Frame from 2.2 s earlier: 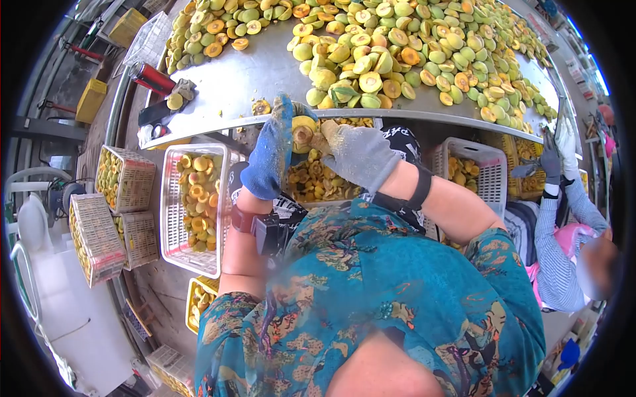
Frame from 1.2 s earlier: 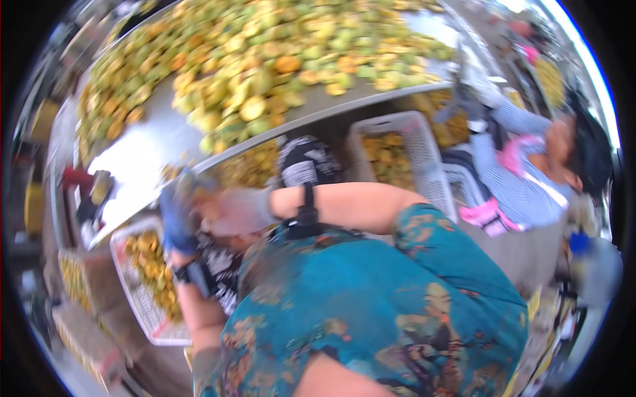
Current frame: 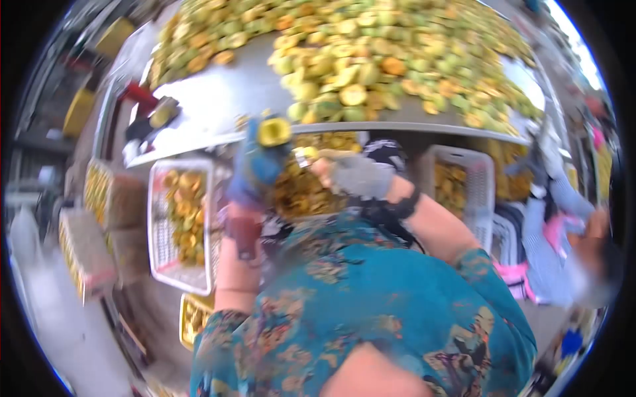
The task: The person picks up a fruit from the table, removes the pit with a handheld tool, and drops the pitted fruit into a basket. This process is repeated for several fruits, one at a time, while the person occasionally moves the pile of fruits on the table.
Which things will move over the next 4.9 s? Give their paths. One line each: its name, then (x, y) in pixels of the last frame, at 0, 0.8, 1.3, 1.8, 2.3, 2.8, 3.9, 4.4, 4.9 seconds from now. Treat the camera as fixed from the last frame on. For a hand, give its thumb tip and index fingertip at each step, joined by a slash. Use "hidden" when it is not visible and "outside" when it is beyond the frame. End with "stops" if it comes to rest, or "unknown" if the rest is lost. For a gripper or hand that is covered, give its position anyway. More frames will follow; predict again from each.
pitting tool with metal loop: (312, 160) (328, 131) (329, 146) (315, 148) (298, 150) (290, 167) (288, 174) (276, 146) (282, 140)
yellow-orange peach half: hidden hidden hidden (261, 94) (265, 132) (267, 150) (278, 145) (253, 145) (268, 159)
left hand: (250, 120)/(273, 114) (181, 180)/(165, 164) (309, 100)/(318, 90) (250, 91)/(260, 84) (232, 121)/(259, 103) (237, 140)/(259, 121) (248, 121)/(279, 122) (247, 148)/(253, 126) (277, 161)/(274, 136)
right hand: (319, 156)/(310, 172) (323, 148)/(324, 140) (332, 162)/(339, 144) (325, 170)/(336, 146) (294, 169)/(304, 142) (282, 183)/(292, 160) (282, 196)/(285, 198) (277, 169)/(277, 177) (287, 169)/(290, 151)

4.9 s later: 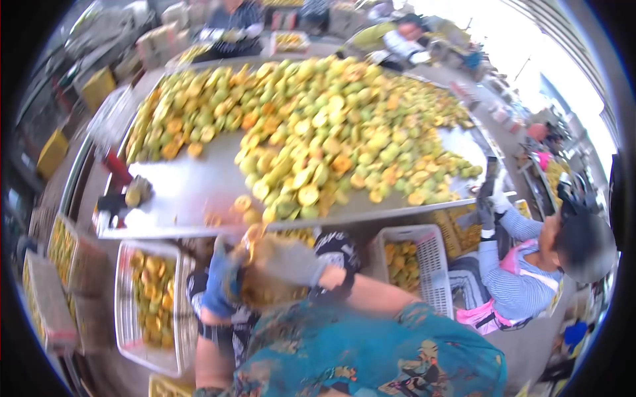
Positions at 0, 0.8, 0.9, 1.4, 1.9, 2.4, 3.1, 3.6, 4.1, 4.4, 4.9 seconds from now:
pitting tool with metal loop: (252, 238) (274, 244) (274, 246) (273, 255) (285, 258) (287, 249) (290, 231) (303, 237) (298, 245) (291, 248) (285, 249)
yellow-orange peach half: (241, 254) (225, 248) (230, 248) (246, 245) hidden hidden hidden hidden hidden hidden hidden
yellow peach half: (242, 203) (242, 203) (242, 203) (242, 203) (242, 203) (242, 203) (248, 219) (283, 239) (240, 248) (245, 236) (269, 238)
left hand: (249, 256)/(246, 234) (223, 247)/(222, 235) (228, 246)/(227, 233) (244, 250)/(241, 231) (135, 246)/(122, 240) (240, 200)/(246, 184) (248, 212)/(249, 206) (285, 246)/(287, 235) (235, 244)/(236, 228) (253, 235)/(250, 218) (274, 237)/(270, 217)
right hand: (258, 263)/(259, 247) (274, 259)/(276, 248) (271, 261)/(273, 248) (275, 264)/(280, 251) (287, 269)/(284, 263) (294, 275)/(288, 268) (283, 250)/(288, 234) (296, 253)/(302, 235) (294, 262)/(296, 240) (295, 263)/(298, 246) (283, 262)/(289, 247)

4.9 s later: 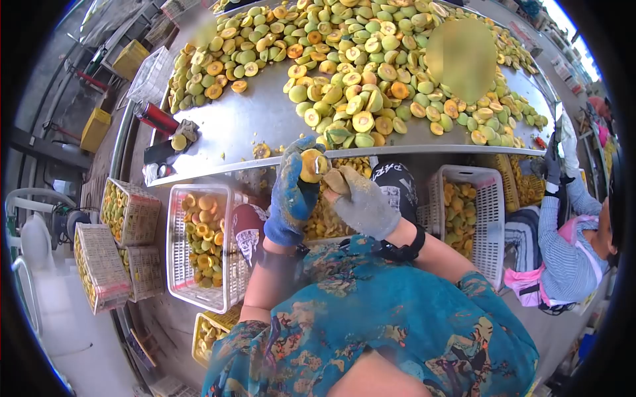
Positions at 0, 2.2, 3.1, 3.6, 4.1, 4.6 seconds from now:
pitting tool with metal loop: (332, 178) (332, 200) (341, 184) (319, 162) (309, 178) (308, 188)
yellow peach half: (312, 165) (310, 149) hidden hidden hidden hidden
yellow-orange peach half: hidden hidden (313, 109) (288, 141) (290, 167) (293, 174)
left hand: (319, 163)/(314, 141) (286, 154)/(311, 151) (310, 118)/(315, 107) (273, 130)/(288, 122) (273, 159)/(284, 147) (273, 155)/(299, 158)
right hand: (328, 192)/(337, 175) (329, 219)/(322, 197) (344, 188)/(337, 191) (316, 179)/(322, 166) (306, 193)/(306, 174) (307, 206)/(303, 192)

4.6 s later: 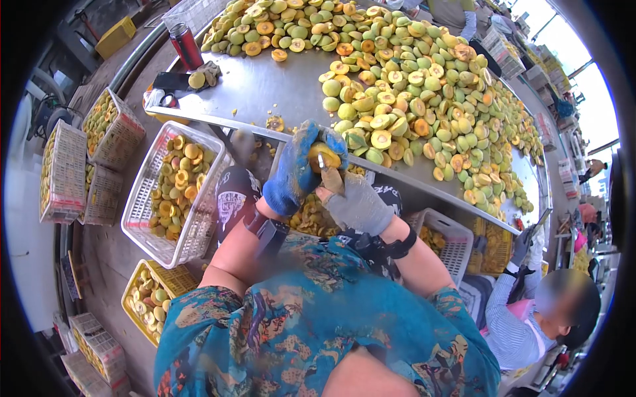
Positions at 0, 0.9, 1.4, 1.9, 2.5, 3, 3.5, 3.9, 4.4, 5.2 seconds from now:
pitting tool with metal loop: (329, 176) (342, 189) (318, 173) (317, 191) (335, 197) (332, 162) (319, 175) (320, 176) (325, 180) (324, 181)
yellow-orange peach half: (324, 157) (299, 149) (299, 171) hidden hidden hidden hidden hidden hidden hidden
green-skinned peach half: hidden (311, 134) (311, 134) (311, 134) (316, 134) (310, 129) (312, 153) (321, 150) (332, 156) (321, 158)
left hand: (315, 130)/(334, 145) (310, 148)/(308, 134) (285, 173)/(293, 150) (200, 131)/(190, 123) (315, 135)/(310, 133) (302, 123)/(312, 111) (294, 143)/(316, 135) (298, 126)/(327, 134) (319, 133)/(337, 147) (313, 127)/(332, 146)
right hand: (322, 192)/(321, 178) (343, 185)/(338, 206) (314, 184)/(327, 170) (315, 198)/(328, 193) (331, 204)/(342, 198) (325, 178)/(334, 167) (309, 187)/(317, 177) (307, 193)/(313, 182) (316, 193)/(317, 187) (316, 194)/(320, 188)

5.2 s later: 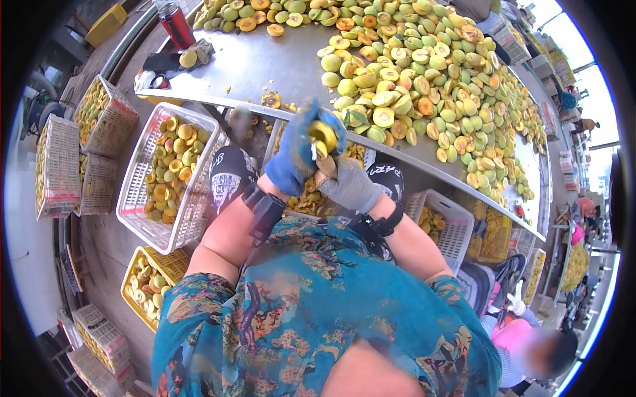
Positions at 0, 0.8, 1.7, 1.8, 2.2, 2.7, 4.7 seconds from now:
pitting tool with metal loop: (323, 162) (346, 181) (321, 149) (319, 151) (312, 162) (314, 166) (304, 177)
green-skinned orange peach half: (331, 79) (331, 79) (302, 119) (305, 128) (308, 140) (322, 147) (251, 102)
left hand: (312, 103)/(333, 124) (294, 81)/(292, 69) (276, 97)/(314, 100) (283, 109)/(312, 107) (286, 119)/(315, 119) (309, 122)/(331, 134) (232, 98)/(248, 88)
right hand: (315, 175)/(319, 169) (365, 164)/(339, 178) (314, 155)/(325, 143) (309, 159)/(321, 145) (308, 174)/(314, 164) (315, 182)/(317, 170) (318, 188)/(324, 182)

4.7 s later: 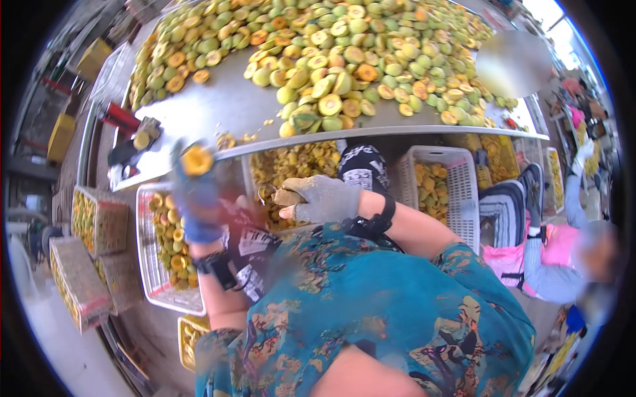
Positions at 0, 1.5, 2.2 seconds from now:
pitting tool with metal loop: (281, 197) (383, 104) (383, 104)
left hand: (179, 165)/(189, 149) (196, 138)/(190, 132) (185, 170)/(185, 162)
right hand: (287, 205)/(292, 196) (444, 182)/(439, 179) (395, 230)/(395, 227)

